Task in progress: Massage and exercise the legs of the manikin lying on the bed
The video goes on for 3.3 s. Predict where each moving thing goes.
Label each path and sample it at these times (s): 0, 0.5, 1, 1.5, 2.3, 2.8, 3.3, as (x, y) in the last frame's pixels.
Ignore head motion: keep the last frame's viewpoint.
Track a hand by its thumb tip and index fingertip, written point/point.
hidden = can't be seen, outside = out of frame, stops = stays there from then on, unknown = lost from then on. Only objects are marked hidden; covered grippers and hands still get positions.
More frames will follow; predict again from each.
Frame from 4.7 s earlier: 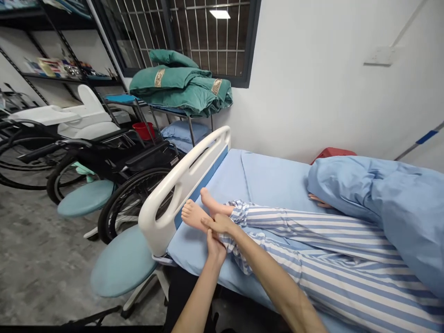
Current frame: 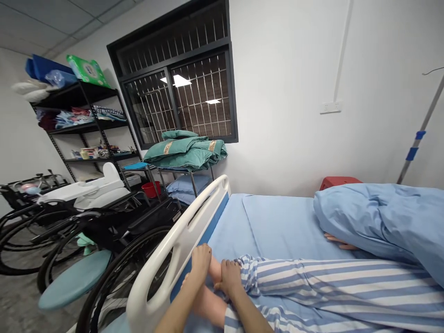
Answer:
manikin in striped pajamas: (326, 301) (325, 309) (331, 313) (331, 319) (332, 311) (341, 327) (336, 320)
left hand: (214, 253)/(209, 253) (211, 245)/(212, 248) (208, 245)/(207, 242) (210, 246)/(208, 249) unknown
right hand: (216, 290)/(222, 268) (216, 286)/(223, 268) (217, 285)/(225, 267) (217, 285)/(226, 267) (219, 280)/(225, 267) (207, 329)/(212, 298) (220, 326)/(222, 297)

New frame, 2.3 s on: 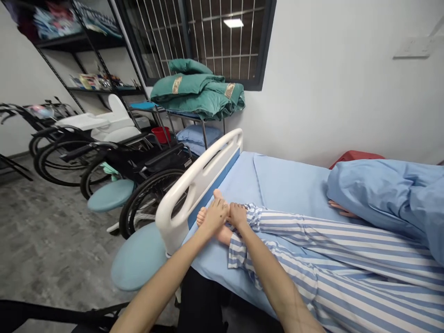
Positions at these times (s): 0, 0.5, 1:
manikin in striped pajamas: (318, 252) (323, 262) (319, 257)
right hand: (225, 216)/(231, 208) (215, 243)/(219, 226) (224, 243)/(226, 227)

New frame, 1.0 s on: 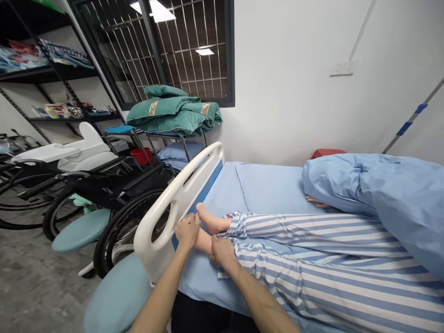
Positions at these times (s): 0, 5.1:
manikin in striped pajamas: (302, 252) (290, 249)
left hand: (193, 216)/(192, 221) (189, 226)/(193, 224)
right hand: (213, 258)/(214, 241) (210, 232)/(216, 220)

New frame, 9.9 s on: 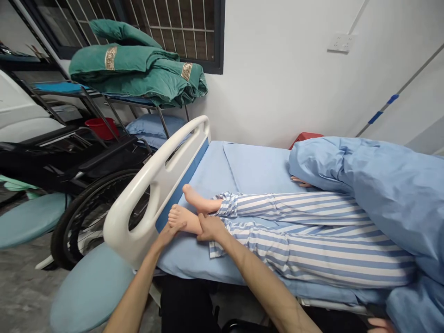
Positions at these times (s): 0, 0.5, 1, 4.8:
right hand: (197, 240)/(200, 220) (198, 239)/(201, 220) (200, 240)/(202, 216) outside/(278, 332)

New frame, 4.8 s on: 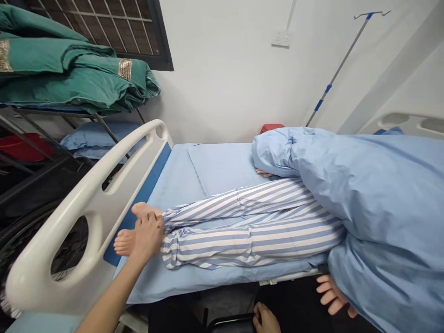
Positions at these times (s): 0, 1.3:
left hand: (166, 223)/(165, 223) (179, 208)/(183, 208)
right hand: (253, 321)/(253, 319) (188, 198)/(190, 204)

